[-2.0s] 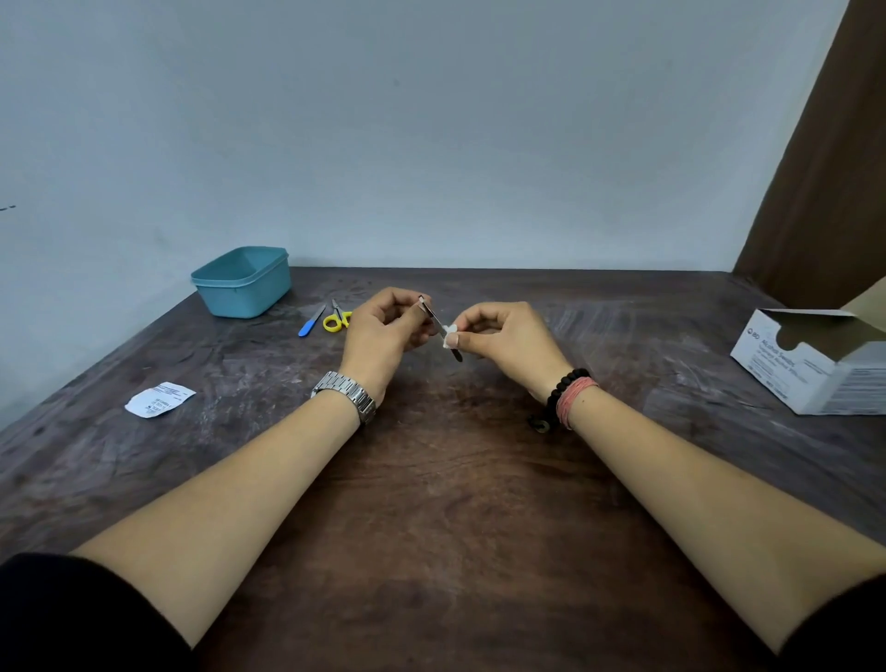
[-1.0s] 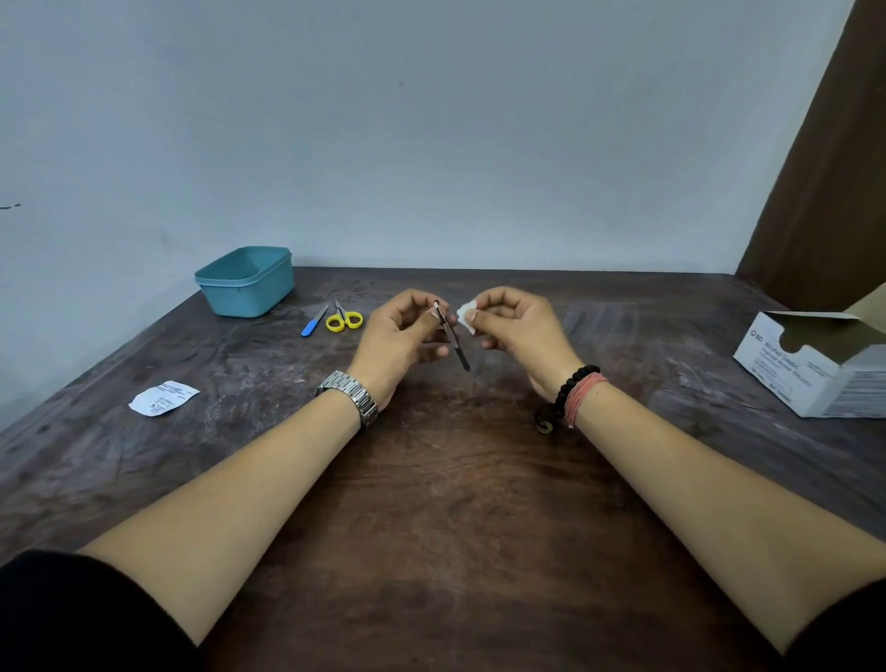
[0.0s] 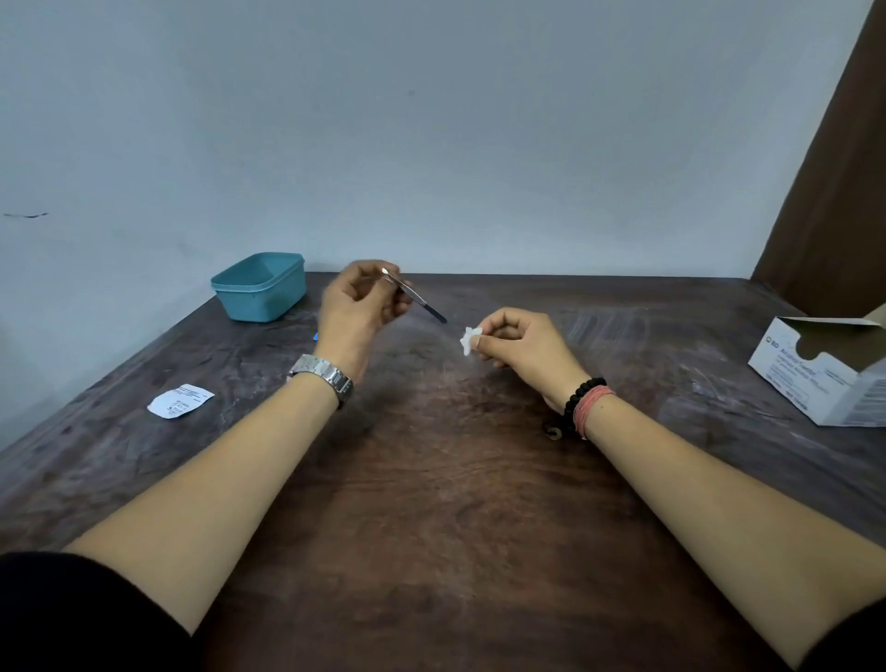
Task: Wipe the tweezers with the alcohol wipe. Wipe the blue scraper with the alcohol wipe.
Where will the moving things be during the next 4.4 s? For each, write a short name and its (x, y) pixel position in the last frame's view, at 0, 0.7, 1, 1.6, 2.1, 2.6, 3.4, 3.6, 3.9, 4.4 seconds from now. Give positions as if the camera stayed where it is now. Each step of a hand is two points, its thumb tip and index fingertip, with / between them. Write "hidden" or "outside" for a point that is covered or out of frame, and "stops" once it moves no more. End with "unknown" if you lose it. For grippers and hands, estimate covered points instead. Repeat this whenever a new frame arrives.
metal tweezers: (415, 296) (243, 259) (247, 258) hidden hidden hidden hidden hidden hidden hidden
white alcohol wipe: (469, 339) (456, 349) (456, 349) (458, 347) (461, 342) (483, 319) (493, 301) (502, 293) (485, 308) (499, 296)
blue-handled metal scraper: (316, 337) (316, 337) (316, 337) (316, 337) (385, 316) (455, 295) (480, 320) stops
left hand: (391, 281)/(394, 274) (225, 249)/(223, 247) (239, 253)/(238, 249) (321, 304)/(316, 301) (317, 321)/(317, 321) (431, 315)/(434, 300) (458, 340)/(451, 331) stops
right hand: (471, 341)/(479, 338) (456, 348)/(463, 349) (456, 347)/(462, 349) (458, 347)/(463, 346) (465, 344)/(469, 340) (483, 321)/(482, 313) (495, 305)/(495, 300) (504, 295)/(508, 291) (487, 312)/(487, 307) (503, 298)/(505, 293)

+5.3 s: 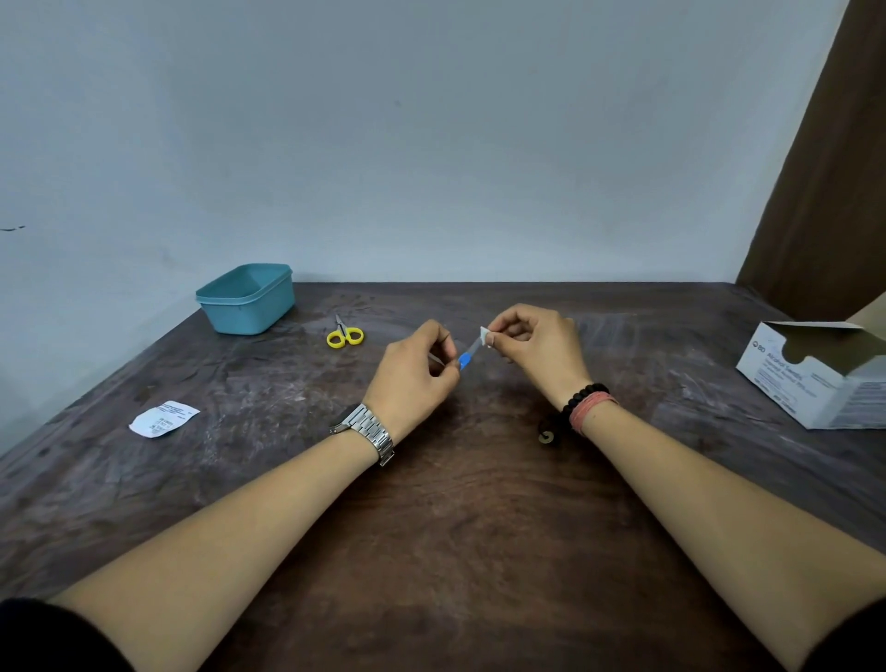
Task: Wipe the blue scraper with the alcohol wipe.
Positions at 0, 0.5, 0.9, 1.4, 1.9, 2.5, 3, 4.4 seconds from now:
white alcohol wipe: (485, 337) (453, 353) (493, 331) (468, 345) (469, 344) (494, 331) (471, 343) (453, 352)
blue-handled metal scraper: (472, 351) (456, 360) (473, 352) (463, 355) (463, 356) (474, 355) (465, 355) (453, 359)
right hand: (485, 335)/(492, 335) (459, 355)/(460, 352) (492, 327)/(499, 331) (470, 345)/(476, 346) (469, 343)/(478, 346) (492, 327)/(503, 331) (475, 343)/(481, 344) (464, 357)/(463, 355)

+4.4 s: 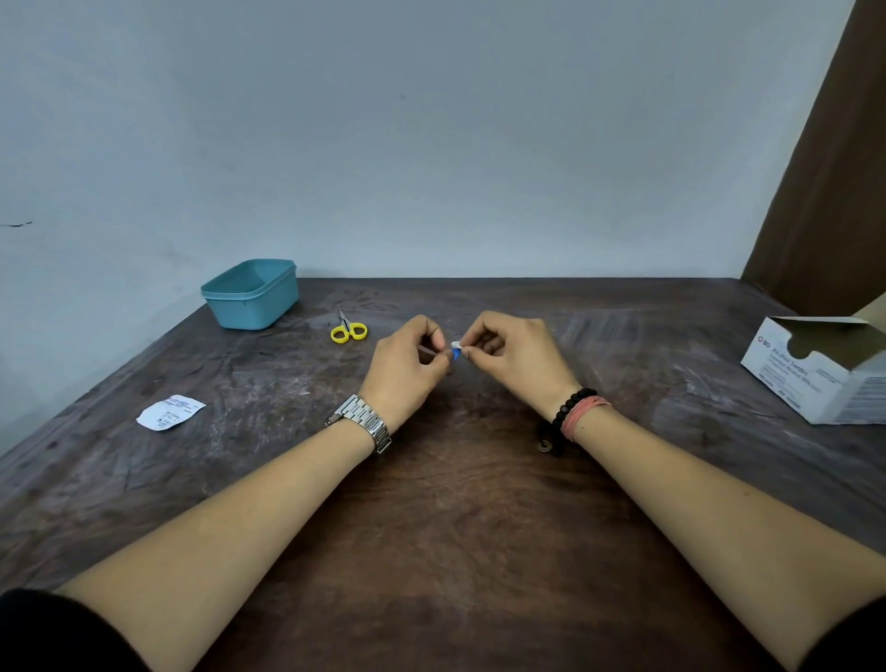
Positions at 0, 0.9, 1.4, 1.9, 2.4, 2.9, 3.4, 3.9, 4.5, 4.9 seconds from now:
white alcohol wipe: (457, 346) (444, 345) (441, 358) (438, 355) (444, 359) (458, 352) (453, 337) (476, 335) (457, 340) (458, 338)
blue-handled metal scraper: (457, 353) (439, 343) (424, 339) (434, 345) (422, 332) (440, 336) (441, 340) stops
left hand: (447, 352)/(439, 350) (433, 326)/(440, 341) (419, 324)/(415, 338) (426, 329)/(423, 341) (422, 322)/(424, 332) (420, 321)/(435, 329) (431, 336)/(437, 330) stops
right hand: (467, 351)/(467, 349) (458, 353)/(451, 348) (454, 359)/(440, 356) (455, 356)/(440, 351) (456, 355)/(444, 354) (471, 353)/(463, 349) (466, 345)/(462, 339) (483, 338)/(483, 336) (469, 344)/(468, 339) (468, 344)/(467, 340)

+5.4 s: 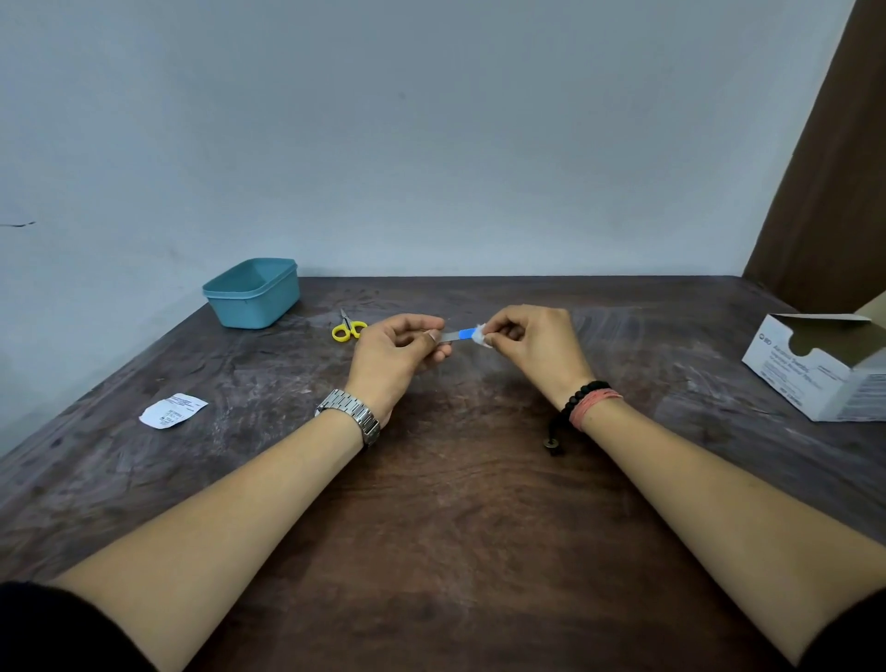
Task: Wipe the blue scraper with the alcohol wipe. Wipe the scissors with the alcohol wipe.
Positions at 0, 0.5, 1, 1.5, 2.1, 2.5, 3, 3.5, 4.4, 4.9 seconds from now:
white alcohol wipe: (480, 335) (461, 336) (461, 340) (460, 342) (458, 343) (459, 344) (463, 332) (456, 337) (455, 326) (457, 329)
blue-handled metal scraper: (454, 335) (425, 317) (253, 260) hidden hidden hidden hidden hidden hidden hidden
small yellow-handled scissors: (347, 327) (347, 327) (347, 327) (347, 327) (358, 325) (386, 318) (452, 337) (452, 345) (463, 360) (447, 371)
left hand: (434, 335)/(441, 328) (400, 317)/(403, 315) (234, 259)/(231, 262) (250, 266)/(248, 268) (364, 334)/(357, 324) (362, 321)/(360, 312) (430, 331)/(432, 332) (435, 324)/(436, 328) (440, 322)/(444, 331) (443, 320)/(443, 317)
right hand: (488, 337)/(484, 335) (472, 336)/(470, 333) (473, 339)/(469, 337) (472, 339)/(468, 338) (470, 342)/(466, 340) (476, 338)/(466, 333) (478, 333)/(469, 326) (469, 341)/(460, 333) (462, 326)/(464, 328) (450, 333)/(450, 342)

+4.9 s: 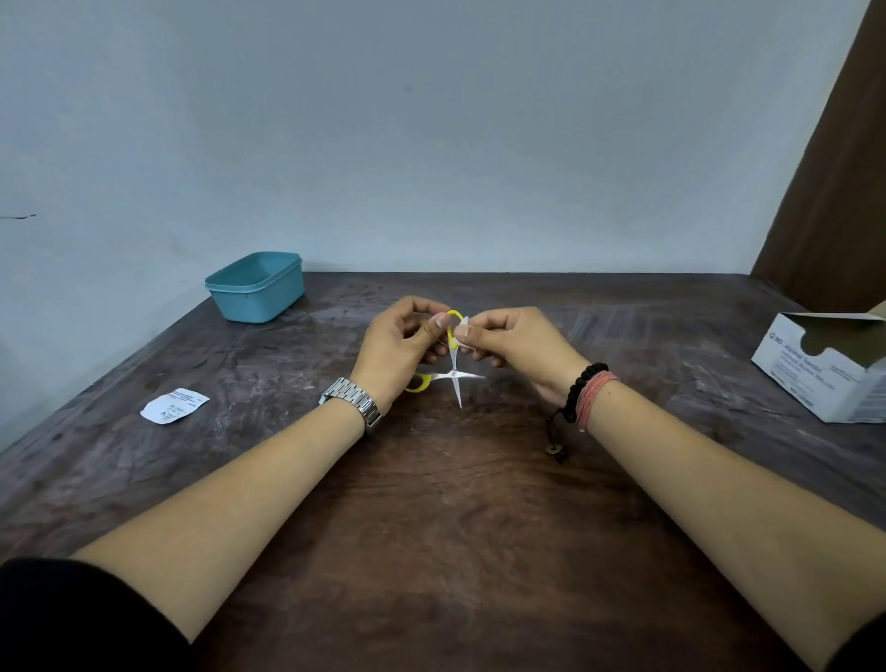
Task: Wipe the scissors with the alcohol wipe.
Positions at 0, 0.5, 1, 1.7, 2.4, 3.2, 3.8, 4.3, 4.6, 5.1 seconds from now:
white alcohol wipe: (462, 326) (491, 306) (501, 294) (483, 290) (484, 283) (508, 301) (464, 332) (464, 335) (464, 338) (485, 338)
small yellow-handled scissors: (453, 369) (475, 334) (480, 335) (481, 327) (480, 320) (448, 314) (466, 337) stops
left hand: (448, 317)/(449, 314) (474, 345)/(476, 330) (473, 338)/(487, 333) (471, 336)/(494, 345) (466, 331)/(483, 351) (448, 323)/(463, 313) (452, 343)/(476, 340) (451, 339)/(472, 332) stops
right hand: (455, 330)/(456, 339) (487, 303)/(483, 299) (502, 295)/(503, 289) (493, 298)/(481, 289) (494, 297)/(483, 283) (511, 301)/(510, 293) (474, 327)/(466, 324) (478, 332)/(468, 328) (481, 332)/(473, 330) (498, 331)/(489, 326)

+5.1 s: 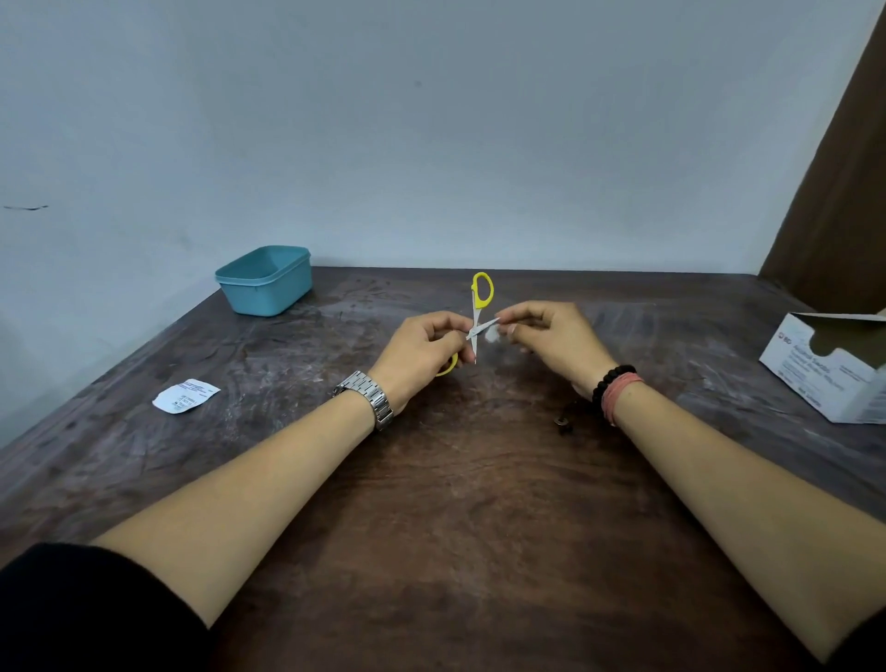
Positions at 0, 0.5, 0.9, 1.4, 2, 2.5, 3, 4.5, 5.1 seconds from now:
white alcohol wipe: (493, 334) (491, 327) (489, 321) (465, 345) (461, 344) (464, 342) (454, 343) (457, 349) (463, 354)
small yellow-handled scissors: (475, 328) (454, 322) (454, 329) (447, 328) (449, 329) (457, 335) (447, 329) (438, 326) (416, 316)
left hand: (463, 335)/(477, 332) (460, 320)/(459, 327) (455, 322)/(453, 324) (446, 314)/(442, 325) (449, 316)/(452, 316) (455, 321)/(457, 319) (447, 319)/(441, 315) (434, 311)/(430, 315) (414, 305)/(407, 305)
right hand: (506, 328)/(498, 322) (500, 348)/(497, 348) (490, 321)/(489, 311) (470, 343)/(468, 341) (470, 343)/(464, 341) (471, 340)/(464, 338) (463, 344)/(456, 340) (467, 349)/(459, 347) (475, 352)/(463, 350)

